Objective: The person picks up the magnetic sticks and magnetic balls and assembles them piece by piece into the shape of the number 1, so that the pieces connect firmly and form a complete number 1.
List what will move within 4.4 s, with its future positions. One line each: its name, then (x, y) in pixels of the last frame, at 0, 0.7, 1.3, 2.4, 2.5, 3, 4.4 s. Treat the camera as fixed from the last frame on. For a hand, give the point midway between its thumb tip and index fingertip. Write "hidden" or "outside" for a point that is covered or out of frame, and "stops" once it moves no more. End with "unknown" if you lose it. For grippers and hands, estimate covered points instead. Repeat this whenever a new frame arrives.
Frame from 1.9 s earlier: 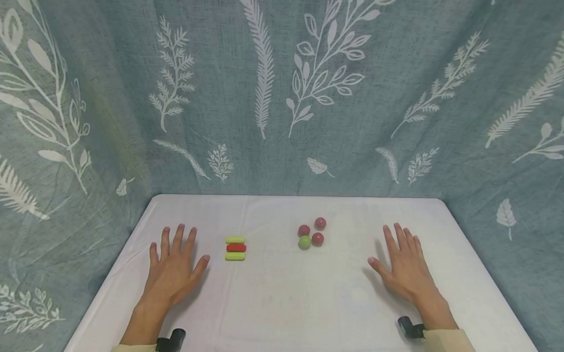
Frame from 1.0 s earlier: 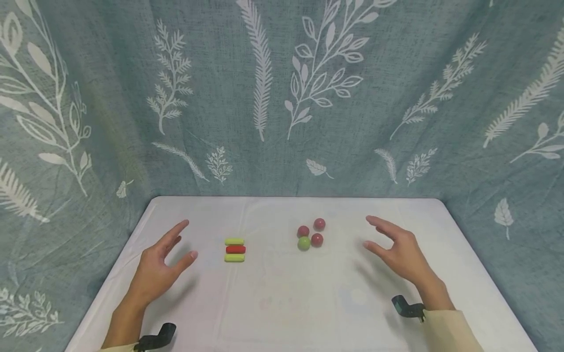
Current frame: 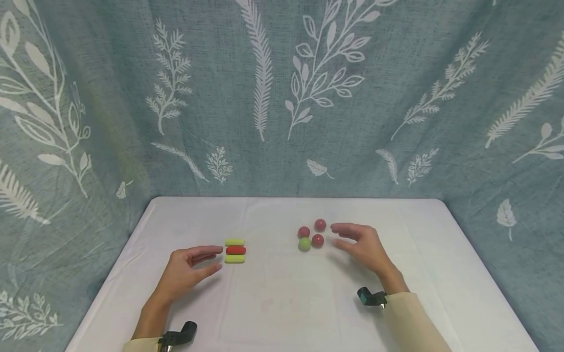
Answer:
yellow-green magnetic stick: (234, 259) (234, 259) (237, 259) (258, 275) (264, 278) (281, 283) (314, 277)
red magnetic ball: (317, 241) (317, 241) (318, 241) (322, 250) (321, 252) (316, 255) (318, 262)
left hand: (213, 255) (220, 257) (224, 260) (247, 275) (253, 278) (270, 285) (302, 281)
right hand: (320, 233) (309, 237) (306, 238) (310, 247) (309, 249) (304, 252) (305, 256)

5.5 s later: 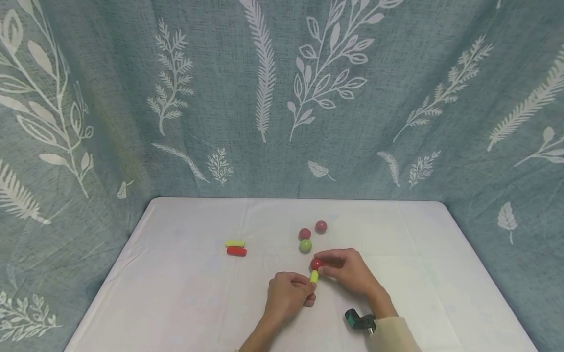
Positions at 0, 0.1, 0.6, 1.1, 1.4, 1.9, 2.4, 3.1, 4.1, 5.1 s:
yellow-green magnetic stick: (314, 278) (314, 278) (319, 275) (322, 270) stops
red magnetic ball: (316, 265) (316, 265) (322, 259) (324, 253) stops
green magnetic ball: (305, 245) (305, 245) (305, 245) (305, 245) (305, 245) (305, 245) (305, 245) (305, 245) (307, 245) (312, 278)
left hand: (302, 281) (302, 281) (304, 283) (303, 283) (300, 279) (287, 264) (282, 258) (288, 245) (298, 241) (302, 274)
right hand: (304, 261) (304, 261) (308, 256) (311, 250) stops

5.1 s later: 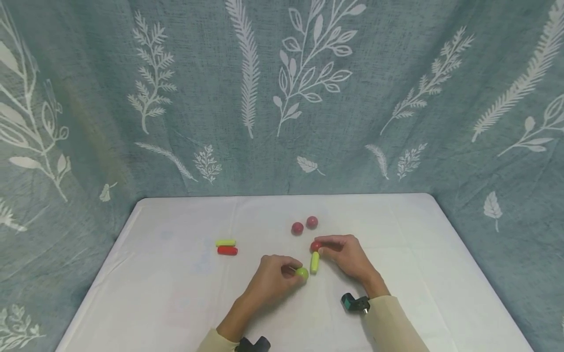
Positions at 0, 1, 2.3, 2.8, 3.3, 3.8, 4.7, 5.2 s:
green magnetic ball: (302, 274) (310, 287) (314, 281) stops
left hand: (292, 270) (300, 281) (304, 274) (303, 274) (303, 272) (302, 272) (254, 256) (215, 247)

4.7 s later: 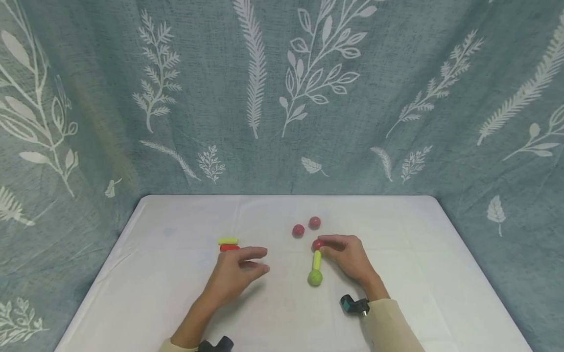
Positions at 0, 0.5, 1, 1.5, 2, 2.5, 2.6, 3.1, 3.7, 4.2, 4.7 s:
red magnetic stick: (229, 247) (229, 247) (231, 250) (231, 254) (233, 257) (266, 278) (274, 282) (303, 293) (311, 294) stops
left hand: (258, 257) (219, 248) (217, 249) (219, 252) (223, 257) (253, 278) (261, 282) (289, 295) (298, 295) stops

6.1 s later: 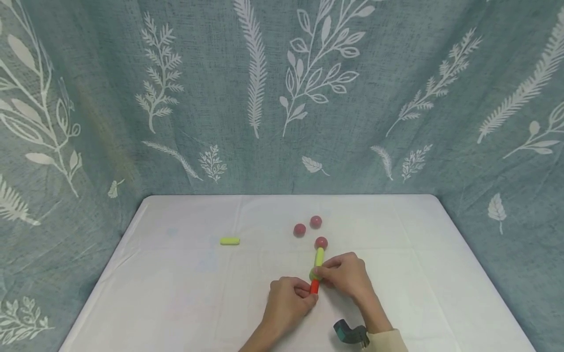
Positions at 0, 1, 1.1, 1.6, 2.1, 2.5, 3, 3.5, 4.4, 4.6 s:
yellow-green magnetic stick: (319, 257) (322, 250) (322, 249) (325, 244) stops
red magnetic ball: (321, 242) (323, 237) (323, 236) (326, 230) stops
green magnetic ball: (316, 274) (319, 267) (320, 265) (322, 259) stops
red magnetic stick: (315, 287) (317, 285) (317, 283) (321, 276) stops
red magnetic ball: (300, 230) (300, 230) (300, 230) (300, 230) (300, 230) (301, 236) (307, 276) (315, 290) stops
left hand: (302, 291) (283, 255) (280, 247) (284, 229) (289, 228) (290, 234) (296, 272) (304, 285) stops
right hand: (305, 269) (308, 262) (309, 260) (313, 254) stops

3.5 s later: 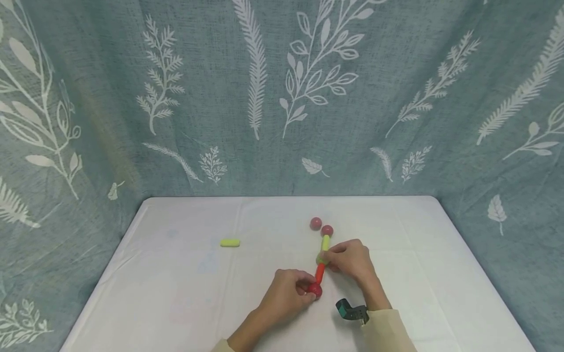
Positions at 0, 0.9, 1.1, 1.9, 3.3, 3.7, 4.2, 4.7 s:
yellow-green magnetic stick: (230, 242) (230, 242) (230, 242) (230, 242) (230, 242) (231, 241) (245, 248) (271, 274)
left hand: (304, 287) (308, 289) (308, 288) (285, 275) (218, 237) (220, 239) (233, 247) (259, 275)

